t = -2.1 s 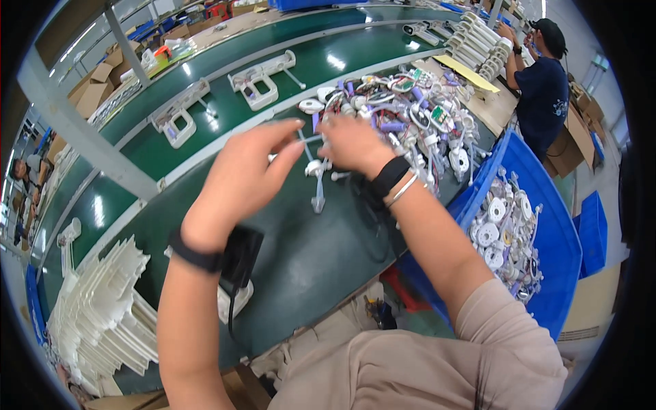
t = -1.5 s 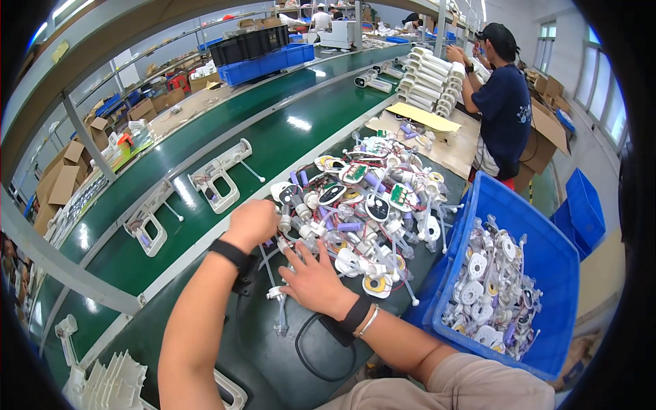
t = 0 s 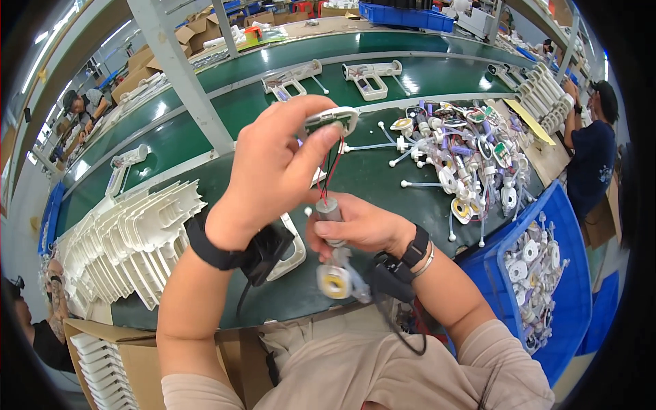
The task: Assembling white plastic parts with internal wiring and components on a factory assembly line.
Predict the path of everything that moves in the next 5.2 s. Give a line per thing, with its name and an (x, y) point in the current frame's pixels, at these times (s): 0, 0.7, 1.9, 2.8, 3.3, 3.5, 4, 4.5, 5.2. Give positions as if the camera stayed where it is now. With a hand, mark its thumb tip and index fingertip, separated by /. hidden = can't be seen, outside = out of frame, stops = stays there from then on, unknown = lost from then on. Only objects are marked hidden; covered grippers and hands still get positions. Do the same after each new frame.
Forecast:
white plastic gun-shaped half shell: (290, 241) (290, 241) (290, 241) (273, 211) (274, 226) (272, 222) (280, 231) (282, 240) (283, 242)
wired motor, circuit board and purple battery assembly: (328, 210) (268, 185) (277, 207) (263, 205) (247, 221) (248, 220) (252, 222) (251, 228) (253, 233)
left hand: (327, 134)/(324, 109) (227, 220)/(219, 210) (243, 217)/(234, 199) (241, 238)/(237, 229) (239, 228)/(241, 224) (244, 232)/(244, 228) (270, 251)/(266, 247) (271, 263)/(265, 253) (270, 268)/(265, 259)
right hand: (316, 232)/(289, 200) (279, 191)/(277, 183) (286, 212)/(281, 193) (279, 207)/(275, 192) (252, 215)/(251, 216) (259, 212)/(257, 212) (272, 224)/(270, 228) (271, 229)/(273, 230) (275, 235)/(275, 236)

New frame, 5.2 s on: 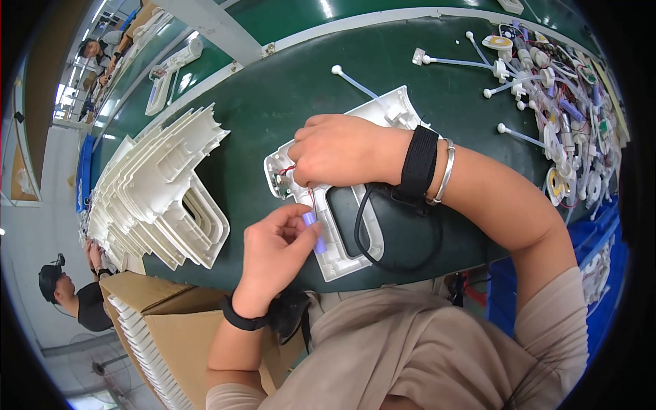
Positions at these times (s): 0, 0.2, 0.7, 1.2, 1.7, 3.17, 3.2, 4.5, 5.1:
white plastic gun-shaped half shell: (330, 189) (331, 190) (331, 196) (355, 191) (325, 151) (335, 148) (329, 153) (309, 169) (339, 150)
wired motor, circuit board and purple battery assembly: (289, 174) (289, 174) (290, 177) (305, 170) (336, 127) (296, 165) (293, 179) (363, 125) (346, 132)
left hand: (311, 225)/(305, 211) (324, 231)/(315, 214) (322, 232)/(311, 206) (323, 233)/(318, 201) (303, 208)/(297, 179) (231, 102)/(250, 99) (251, 112)/(272, 111) (352, 118)/(355, 110) (324, 138)/(308, 110)
right hand: (319, 176)/(320, 177) (320, 176)/(321, 177) (321, 180)/(322, 179) (327, 185)/(332, 180) (382, 157)/(373, 122) (420, 156)/(401, 133) (418, 153)/(400, 132) (381, 124)/(376, 81) (421, 90)/(433, 71)

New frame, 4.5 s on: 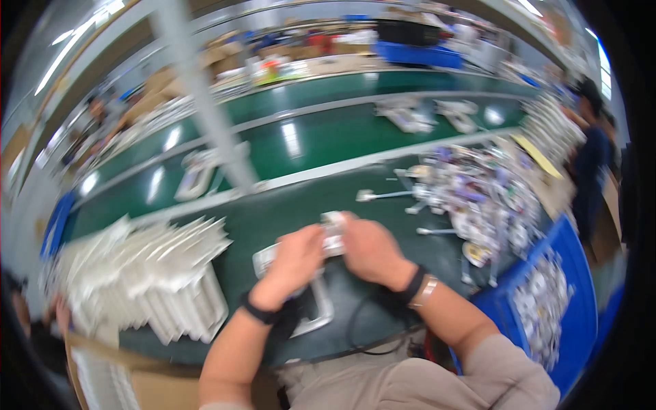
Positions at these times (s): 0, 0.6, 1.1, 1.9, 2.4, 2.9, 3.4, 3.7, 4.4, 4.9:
white plastic gun-shaped half shell: (297, 269) (314, 259) (319, 278) (319, 280) (311, 282) (303, 282) (308, 290) (314, 280) stops
wired motor, circuit board and purple battery assembly: (330, 242) (319, 248) (317, 274) (315, 274) (312, 265) (346, 248) (347, 252) (350, 246) (317, 263) (305, 264)
left hand: (323, 238)/(325, 234) (306, 251)/(295, 233) (306, 290)/(293, 252) (306, 287)/(293, 255) (296, 280)/(294, 265) (346, 266)/(342, 257) (338, 259)/(343, 249) (337, 251)/(347, 239) (313, 257)/(313, 235) (296, 279)/(295, 274)
right hand: (340, 241)/(338, 216) (365, 219)/(372, 205) (366, 231)/(374, 227) (366, 244)/(379, 236) (346, 259)/(344, 252) (359, 243)/(354, 238) (360, 246)/(355, 239) (365, 242)/(357, 236) (364, 266)/(350, 259) (321, 270)/(313, 256)

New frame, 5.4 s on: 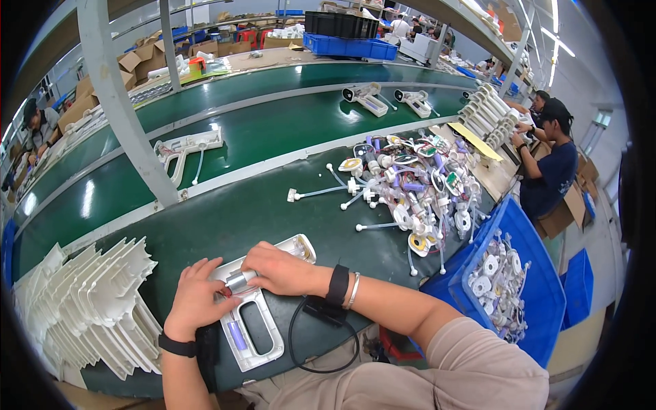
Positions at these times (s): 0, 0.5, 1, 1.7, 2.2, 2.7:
white plastic gun-shaped half shell: (248, 292) (236, 296) (247, 288) (292, 104) (334, 97) (334, 97)
wired motor, circuit board and purple battery assembly: (239, 281) (230, 282) (238, 278) (282, 104) (332, 92) (332, 92)
left hand: (235, 302)/(225, 297) (284, 340)/(234, 309) (273, 339)/(230, 319) (296, 131)/(271, 122) (270, 111)/(257, 104) (139, 298)/(105, 258)
right hand: (251, 286)/(245, 273) (261, 291)/(242, 261) (257, 292)/(241, 260) (261, 276)/(257, 267) (253, 282)/(251, 274) (248, 277)/(246, 267)

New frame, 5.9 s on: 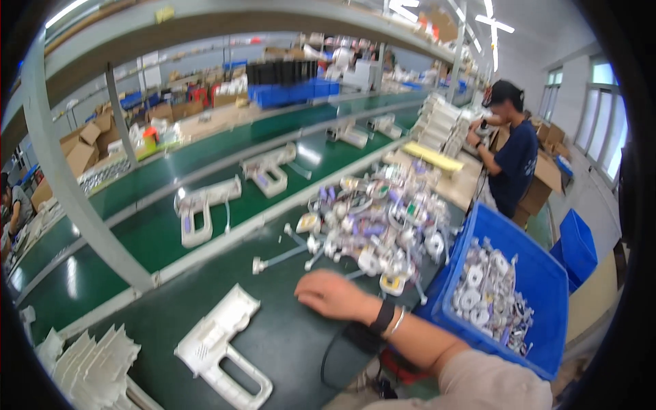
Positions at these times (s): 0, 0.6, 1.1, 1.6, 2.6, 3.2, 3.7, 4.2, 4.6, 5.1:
white plastic gun-shaped half shell: (218, 343) (218, 343) (216, 342) (214, 343) (216, 345) (216, 341) (239, 370) stops
wired motor, circuit board and purple battery assembly: hidden hidden (376, 192) (376, 195) hidden (400, 175) (359, 169) (292, 307) (291, 290) (323, 266)
right hand: (301, 296)/(298, 291) (369, 178)/(378, 171) (374, 194)/(381, 183) (378, 202)/(384, 182) (423, 171)/(419, 167) (406, 107)/(406, 98) (398, 86)/(398, 76) (328, 226)/(315, 200) (389, 224)/(377, 208) (384, 200)/(382, 196)

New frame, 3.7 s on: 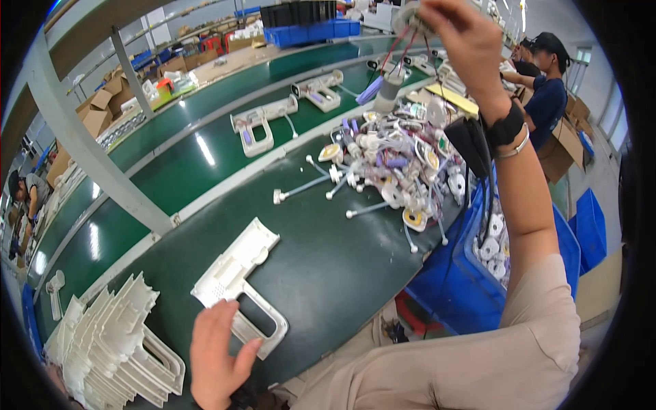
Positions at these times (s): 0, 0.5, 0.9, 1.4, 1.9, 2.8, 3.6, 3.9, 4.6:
wired motor, circuit board and purple battery assembly: (387, 94) (315, 236) (313, 222) (347, 197) (286, 257) (257, 323) (286, 276) (339, 291) (227, 270)
left hand: (260, 345)/(231, 308) (310, 184)/(317, 175) (288, 172)/(297, 171) (348, 147)/(350, 146) (237, 210)/(256, 198) (188, 317)/(197, 296) (258, 219)/(242, 195) (290, 355)/(276, 340) (205, 310)/(189, 300)
right hand: (427, 16)/(427, 6) (356, 147)/(343, 119) (415, 160)/(404, 143) (411, 136)/(409, 131) (392, 147)/(388, 143) (282, 331)/(267, 316) (294, 299)/(292, 287) (318, 284)/(316, 201) (247, 276)/(234, 258)

